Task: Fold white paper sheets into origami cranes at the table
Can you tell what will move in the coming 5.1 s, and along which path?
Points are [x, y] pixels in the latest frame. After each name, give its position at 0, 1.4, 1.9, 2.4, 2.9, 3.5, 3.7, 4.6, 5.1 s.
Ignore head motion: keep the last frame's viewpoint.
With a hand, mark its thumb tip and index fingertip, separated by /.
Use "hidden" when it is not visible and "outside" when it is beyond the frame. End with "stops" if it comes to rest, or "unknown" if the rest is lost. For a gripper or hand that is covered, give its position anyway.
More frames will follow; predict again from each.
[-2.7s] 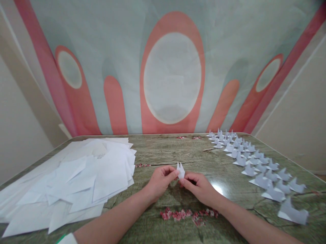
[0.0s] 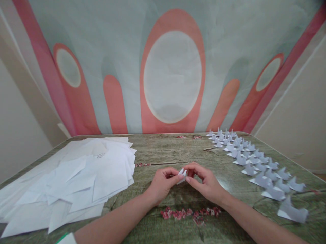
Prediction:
small white origami crane: [182, 176] [182, 180] [183, 182] [184, 185] [184, 189] [183, 183] [182, 179] stops
left hand: [184, 177]/[183, 179] [184, 177]/[186, 181] [184, 180]/[187, 182] [184, 183]/[186, 187] [184, 185]/[183, 194] [184, 181]/[185, 187] [183, 176]/[183, 182] [186, 179]/[184, 181] [184, 176]/[183, 179]
right hand: [187, 177]/[184, 172] [188, 177]/[185, 177] [187, 177]/[188, 180] [188, 180]/[188, 183] [189, 182]/[189, 185] [190, 172]/[187, 174] [192, 172]/[189, 171] [188, 177]/[185, 179] [187, 177]/[186, 180]

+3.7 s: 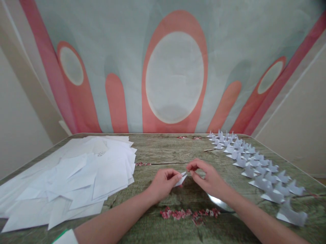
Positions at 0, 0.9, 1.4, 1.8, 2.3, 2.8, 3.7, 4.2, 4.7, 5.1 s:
small white origami crane: [182, 179] [180, 181] [179, 179] [179, 180] [178, 178] [180, 174] [183, 174] [180, 172] [181, 178] [181, 179]
left hand: [184, 176]/[183, 182] [186, 179]/[184, 181] [185, 176]/[183, 179] [185, 175]/[184, 179] [182, 172]/[183, 177] [182, 172]/[185, 169] [181, 179]/[185, 174] [180, 177]/[182, 171] [179, 183]/[182, 182] [180, 184]/[181, 185]
right hand: [193, 172]/[189, 172] [188, 177]/[186, 179] [188, 178]/[186, 180] [188, 178]/[185, 179] [186, 180]/[186, 182] [186, 177]/[186, 181] [186, 174]/[189, 174] [188, 179]/[182, 175] [185, 183]/[183, 185] [185, 184]/[183, 186]

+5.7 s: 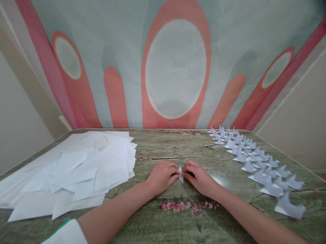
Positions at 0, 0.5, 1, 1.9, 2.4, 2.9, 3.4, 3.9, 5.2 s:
left hand: [180, 176]/[181, 177] [179, 176]/[178, 173] [179, 178]/[179, 179] [176, 183]/[184, 176] [175, 183]/[184, 176] [176, 183]/[184, 176] [176, 183]/[184, 177] [177, 183]/[183, 178] [172, 185]/[182, 178]
right hand: [183, 173]/[183, 177] [183, 172]/[183, 175] [183, 171]/[183, 174] [183, 170]/[185, 172] [188, 171]/[186, 173] [188, 178]/[184, 178] stops

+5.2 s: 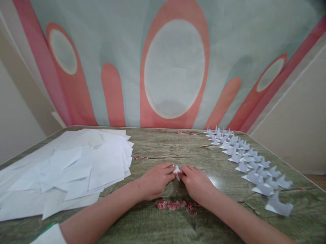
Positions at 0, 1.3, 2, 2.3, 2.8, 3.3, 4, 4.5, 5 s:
left hand: [168, 184]/[178, 177] [174, 172]/[175, 171] [173, 178]/[175, 179] [174, 179]/[174, 180] [174, 178]/[174, 179] [175, 174]/[173, 177] [174, 175]/[172, 176] [175, 175]/[175, 173] [175, 175]/[177, 173]
right hand: [184, 177]/[181, 179] [179, 173]/[178, 175] [179, 178]/[180, 182] [179, 179]/[178, 181] [179, 177]/[179, 180] [179, 175]/[179, 178] [179, 175]/[181, 178] [179, 175]/[181, 178] [182, 178]/[178, 179]

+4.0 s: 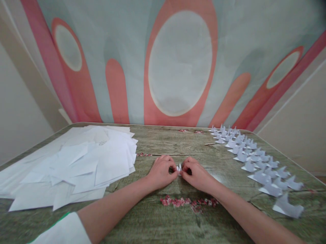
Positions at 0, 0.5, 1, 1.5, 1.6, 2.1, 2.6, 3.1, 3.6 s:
left hand: [178, 172]/[176, 173] [179, 173]/[179, 170] [179, 173]/[181, 170] [179, 173]/[180, 171] [180, 174]/[181, 172] [182, 186]/[182, 172] [184, 189]/[181, 173] [181, 182]/[181, 174] [179, 178]/[180, 167]
right hand: [183, 172]/[185, 176] [182, 172]/[184, 175] [186, 176]/[182, 176] [190, 182]/[180, 177] [190, 183]/[181, 177] [190, 182]/[182, 178] [190, 181]/[184, 179] [188, 177]/[181, 177] [185, 174]/[181, 165]

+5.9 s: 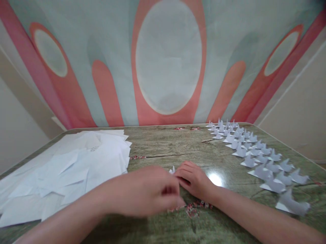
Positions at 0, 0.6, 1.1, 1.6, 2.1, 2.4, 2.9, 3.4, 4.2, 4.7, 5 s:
right hand: [177, 178]/[173, 178] [180, 176]/[178, 178] [178, 177]/[175, 176] [179, 173]/[177, 174] [178, 173]/[178, 176] [178, 173]/[180, 177] [179, 172]/[179, 176] [180, 171]/[181, 175] stops

